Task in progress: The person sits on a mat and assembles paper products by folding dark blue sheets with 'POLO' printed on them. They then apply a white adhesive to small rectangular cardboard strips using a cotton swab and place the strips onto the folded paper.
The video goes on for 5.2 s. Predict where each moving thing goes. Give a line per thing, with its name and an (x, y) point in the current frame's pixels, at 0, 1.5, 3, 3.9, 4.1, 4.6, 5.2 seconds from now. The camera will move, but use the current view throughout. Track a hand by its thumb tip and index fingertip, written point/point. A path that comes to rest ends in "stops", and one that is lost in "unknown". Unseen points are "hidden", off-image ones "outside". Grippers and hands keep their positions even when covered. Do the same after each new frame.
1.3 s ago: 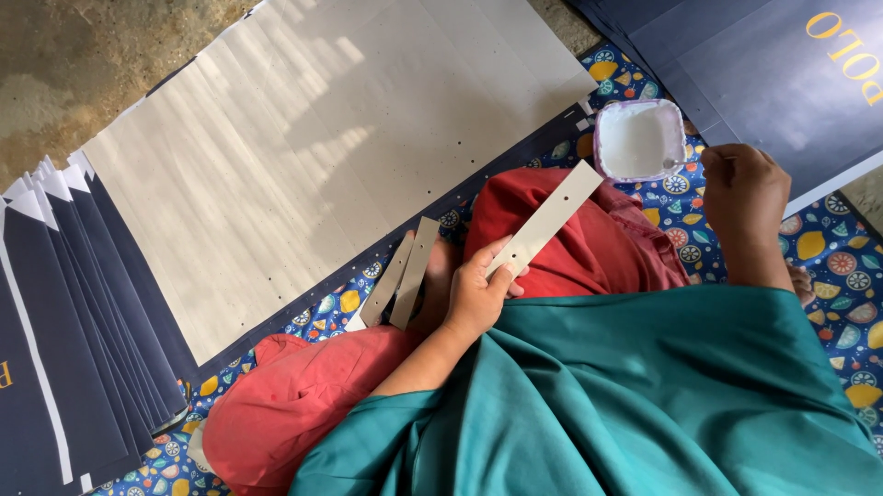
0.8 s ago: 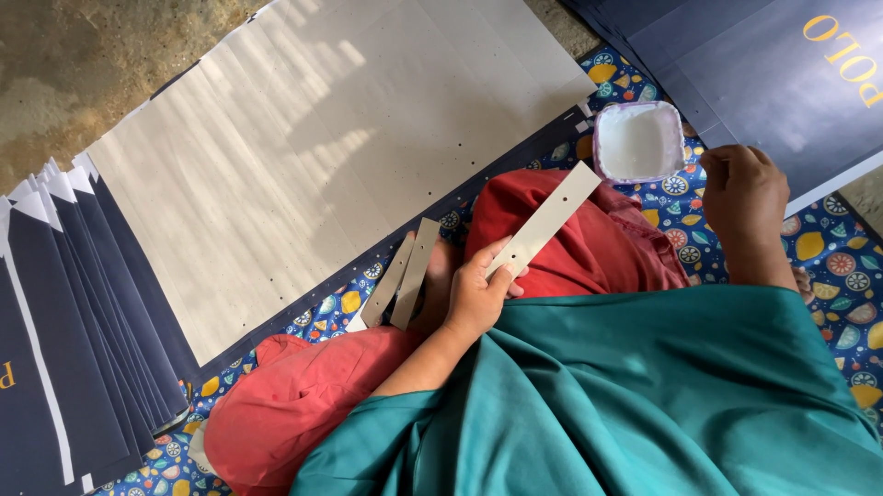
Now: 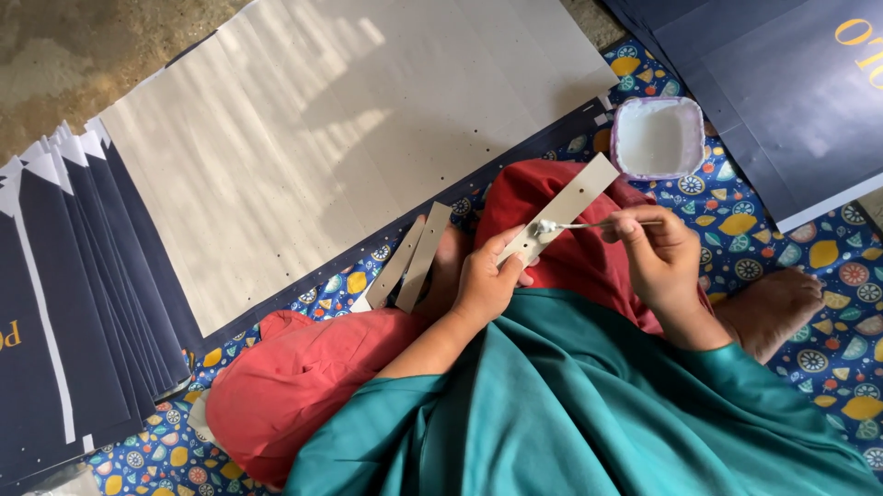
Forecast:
cotton swab glue stick: (586, 226) (611, 211) (360, 235) (335, 238) (350, 189) (358, 213) (350, 241)
cardboard strip with two holes: (559, 211) (507, 190) (333, 229) stops
cardboard strip with two holes: hidden (465, 177) (375, 171) (340, 184) (350, 179) (338, 185) (334, 189)
left hand: (517, 256)/(523, 226) (463, 249)/(447, 230) (360, 237)/(349, 218) (332, 254)/(322, 234) (344, 252)/(330, 233) (330, 256)/(322, 237) (326, 253)/(319, 233)
right hand: (622, 216)/(617, 214) (676, 215)/(668, 209) (390, 230)/(393, 230) (363, 236)/(367, 244) (388, 191)/(391, 196) (398, 207)/(395, 226) (385, 239)/(376, 254)

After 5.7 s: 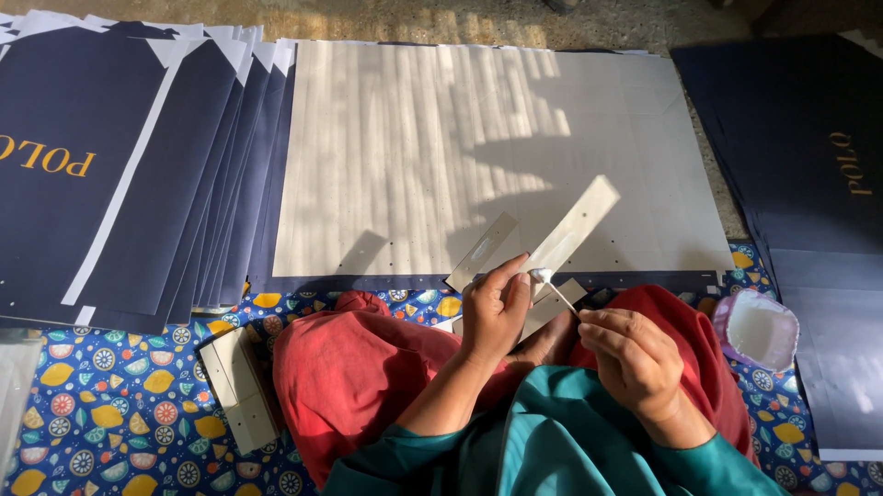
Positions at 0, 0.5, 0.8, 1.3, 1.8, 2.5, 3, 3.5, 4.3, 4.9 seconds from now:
cotton swab glue stick: (563, 299) (574, 285) (593, 257) (586, 264) (615, 259) (618, 259) (606, 263) (574, 297) (626, 256) (634, 258)
cardboard strip with two holes: (568, 233) (573, 237) (575, 238) (579, 236) (567, 247) (570, 253) (579, 253) (585, 244) (577, 249) (470, 218)
left hand: (523, 279)/(531, 260) (523, 278)/(533, 258) (526, 279)/(536, 259) (527, 279)/(537, 260) (527, 279)/(537, 261) (532, 283)/(540, 265) (534, 285)/(544, 266) (528, 282)/(541, 265) (525, 282)/(536, 266) (453, 250)/(447, 228)
right hand: (590, 320)/(576, 325) (608, 307)/(589, 311) (627, 279)/(608, 286) (621, 286)/(600, 291) (651, 281)/(632, 284) (655, 282)/(643, 287) (642, 285)/(626, 290) (614, 319)/(594, 322) (659, 279)/(649, 286) (684, 278)/(679, 276)

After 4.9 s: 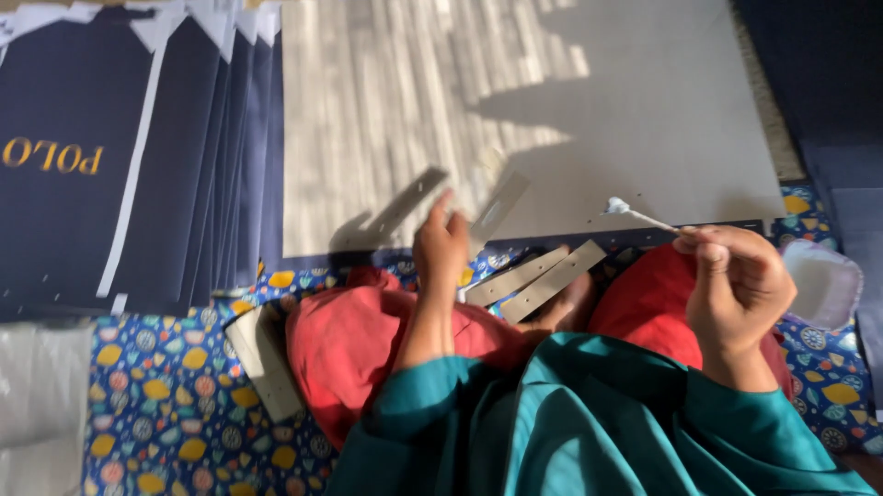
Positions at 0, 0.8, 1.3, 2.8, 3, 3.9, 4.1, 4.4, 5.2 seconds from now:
cotton swab glue stick: (653, 222) (668, 253) (606, 274) (660, 258) (660, 273) (655, 280) (605, 298) (607, 307) (631, 287)
cardboard strip with two holes: (497, 211) (479, 206) (597, 223) (597, 242) (592, 244) (599, 244) (611, 243) (598, 240) (601, 244)
cardboard strip with two holes: (475, 183) (437, 194) stops
left hand: (459, 219)/(453, 195) (475, 235)/(473, 226) (561, 264)/(562, 269) (561, 280)/(564, 284) (560, 278)/(568, 275) (565, 283)/(573, 269) (564, 285)/(571, 266) (561, 280)/(567, 257) (561, 286)/(572, 266)
right hand: (711, 243)/(706, 241) (708, 269)/(701, 267) (623, 281)/(618, 282) (698, 266)/(692, 277) (697, 282)/(689, 286) (683, 288)/(669, 291) (641, 307)/(622, 309) (642, 314)/(627, 315) (670, 301)/(657, 309)

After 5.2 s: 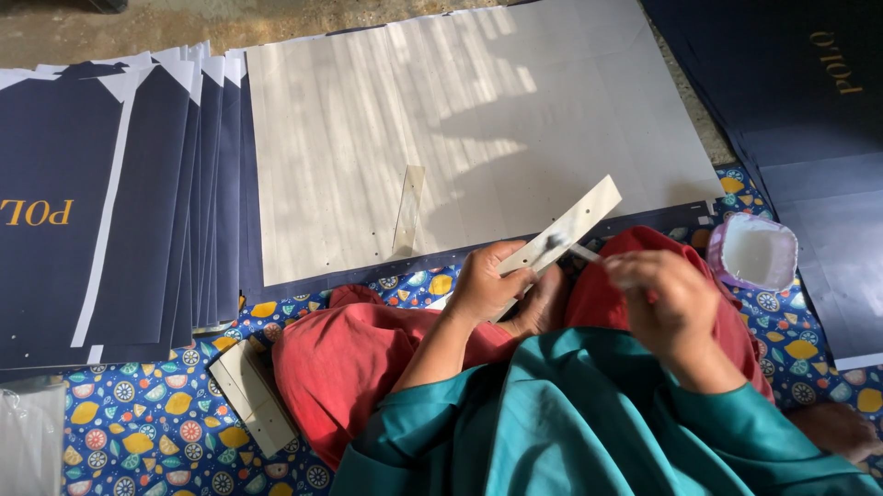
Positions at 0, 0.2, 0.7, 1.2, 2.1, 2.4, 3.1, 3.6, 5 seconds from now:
cotton swab glue stick: (586, 254) (577, 255) (556, 269) (610, 235) (569, 272) (684, 227) (755, 277) (753, 288) (753, 288)
cardboard strip with two holes: (561, 230) (565, 228) (570, 231) (553, 240) (557, 229) (544, 225) (548, 214) (540, 217) (586, 195)
left hand: (532, 274)/(540, 254) (534, 274)/(537, 248) (533, 276)/(538, 254) (531, 275)/(538, 251) (533, 271)/(536, 250) (514, 264)/(524, 249) (502, 249)/(493, 209) (500, 245)/(480, 204) (542, 214)/(536, 172)
right hand: (626, 268)/(617, 277) (614, 268)/(599, 275) (593, 285)/(577, 288) (639, 245)/(632, 247) (600, 281)/(586, 285) (708, 239)/(706, 253) (767, 286)/(781, 272) (654, 216)/(651, 207) (631, 196)/(638, 177)

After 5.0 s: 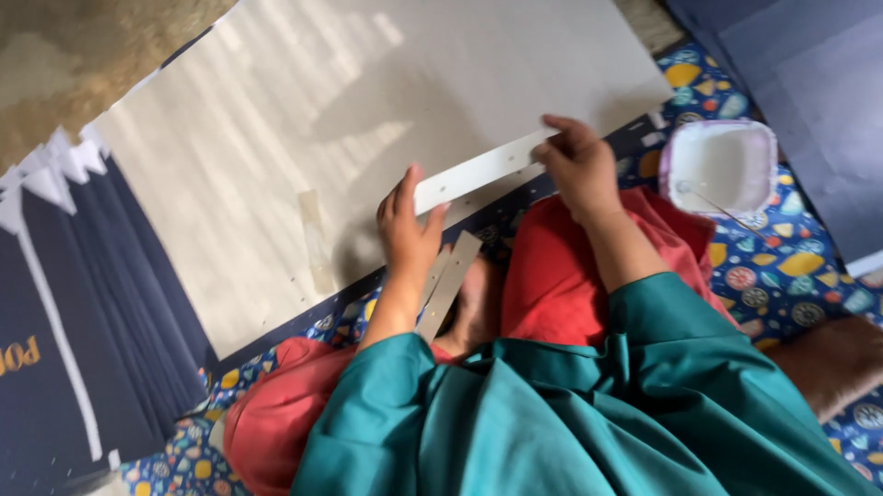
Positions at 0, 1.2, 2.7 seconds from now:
cardboard strip with two holes: (486, 168) (504, 179) (504, 183)
left hand: (445, 204)/(412, 168) (470, 222)/(462, 208) (470, 221)/(463, 216)
right hand: (540, 149)/(544, 120) (548, 151)/(547, 139) (548, 156)/(551, 144)

